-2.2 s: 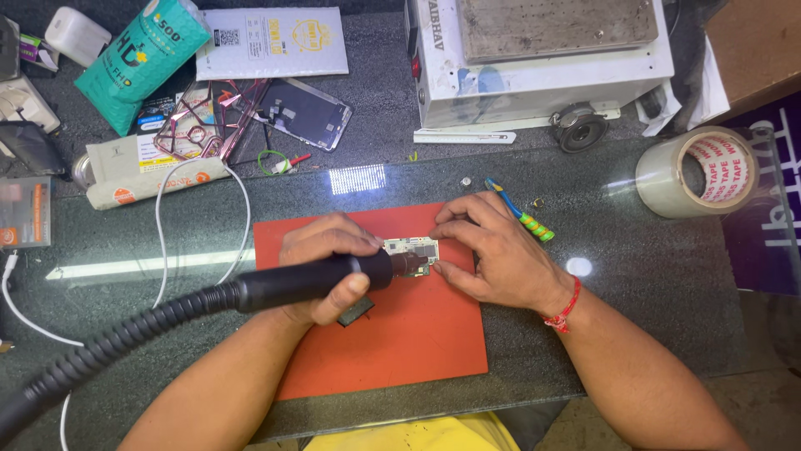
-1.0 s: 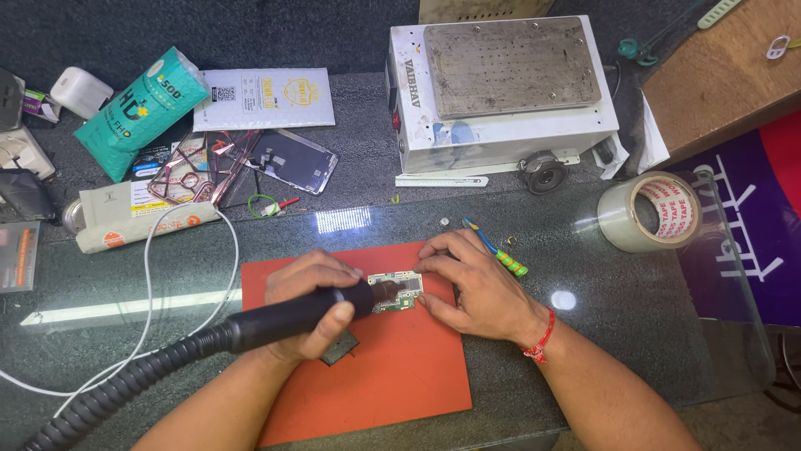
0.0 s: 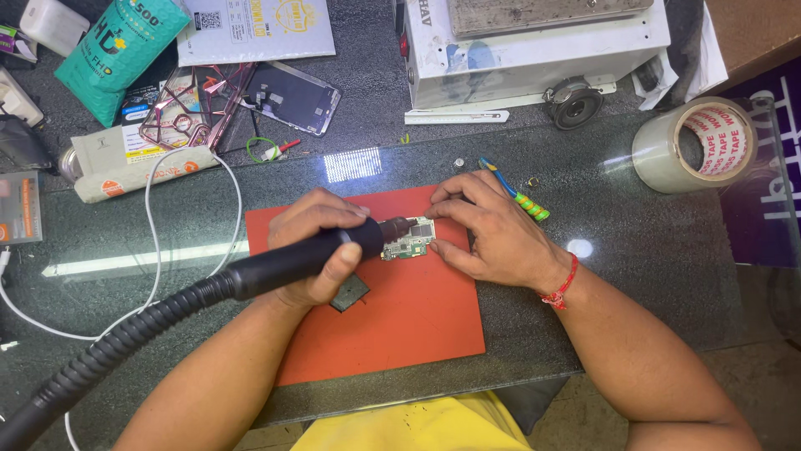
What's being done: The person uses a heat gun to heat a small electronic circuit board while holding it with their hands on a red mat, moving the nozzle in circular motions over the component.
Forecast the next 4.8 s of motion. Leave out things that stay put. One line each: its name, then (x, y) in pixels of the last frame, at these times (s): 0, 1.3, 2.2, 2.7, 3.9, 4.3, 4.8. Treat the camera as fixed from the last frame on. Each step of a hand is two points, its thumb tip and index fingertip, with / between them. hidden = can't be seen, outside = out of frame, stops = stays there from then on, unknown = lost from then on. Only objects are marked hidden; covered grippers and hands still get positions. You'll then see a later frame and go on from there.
black hot air gun with hose: (314, 254) (329, 266) stops
left hand: (358, 250)/(356, 221) (376, 268)/(373, 233) (379, 282)/(379, 243) (373, 268)/(372, 233) (372, 272)/(373, 236) stops

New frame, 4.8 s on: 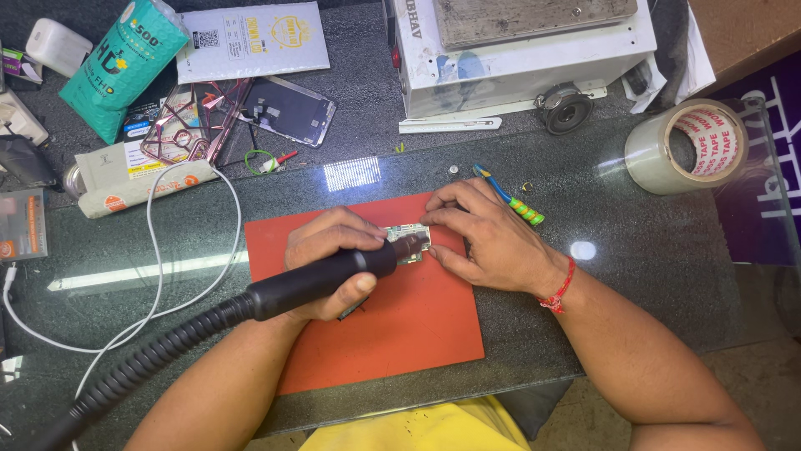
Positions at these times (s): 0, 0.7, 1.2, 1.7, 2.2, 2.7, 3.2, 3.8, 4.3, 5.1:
black hot air gun with hose: (330, 277) (320, 275) (322, 275) (325, 275) (306, 276) (308, 269) (318, 267) (312, 265) stops
left hand: (376, 280)/(376, 245) (363, 277)/(366, 245) (367, 277)/(370, 246) (370, 281)/(373, 245) (351, 264)/(351, 239) (350, 260)/(354, 236) (362, 270)/(364, 253) (355, 265)/(358, 245) (351, 254)/(352, 234) (353, 260)/(360, 242)
right hand: (439, 254)/(428, 222) (439, 254)/(429, 222) (439, 251)/(431, 221) (434, 256)/(426, 220) (435, 256)/(429, 223) (435, 253)/(429, 222) (428, 272)/(418, 226) (425, 259)/(418, 214) (428, 256)/(420, 218) (429, 250)/(420, 218)

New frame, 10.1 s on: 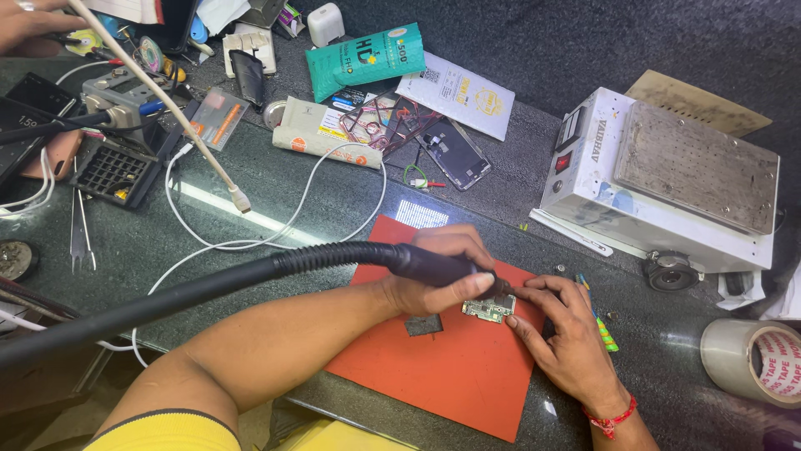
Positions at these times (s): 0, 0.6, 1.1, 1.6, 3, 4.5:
small circuit board: (489, 304) (489, 304) (491, 305) (493, 303) (514, 302) (515, 317)
left hand: (486, 282)/(484, 273) (488, 280)/(486, 271) (486, 290)/(487, 280) (486, 298)/(488, 286) (481, 293)/(485, 281) (479, 293)/(487, 278)
right hand: (511, 322)/(521, 293) (511, 322)/(519, 293) (513, 322)/(520, 293) (514, 321)/(523, 295) (510, 329)/(526, 290) (511, 345)/(522, 305)

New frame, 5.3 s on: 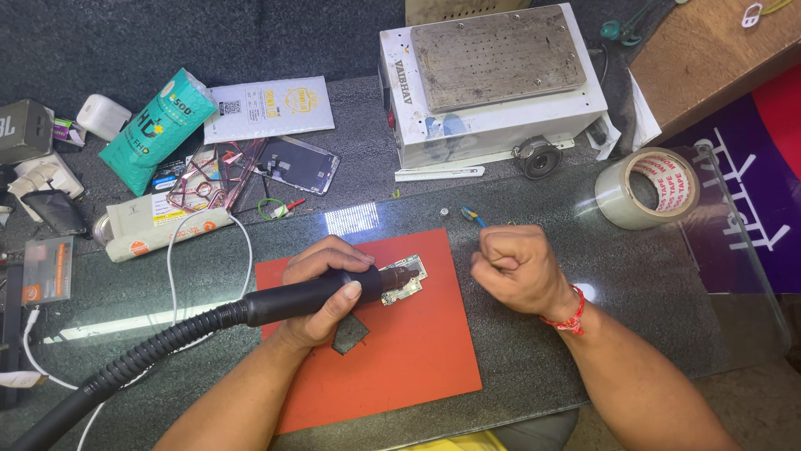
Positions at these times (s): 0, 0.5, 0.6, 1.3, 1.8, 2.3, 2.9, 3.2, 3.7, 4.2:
left hand: (356, 289)/(363, 270) (354, 291)/(360, 272) (348, 289)/(356, 270) (355, 298)/(366, 277) (368, 287)/(370, 272) (369, 297)/(373, 286) (362, 276)/(365, 269) (363, 282)/(366, 272) (366, 294)/(371, 285) (369, 292)/(373, 281)
right hand: (471, 262)/(513, 262) (421, 309)/(417, 255) (420, 304)/(420, 259) (425, 304)/(423, 262) (426, 306)/(418, 264) (431, 302)/(425, 259) stops

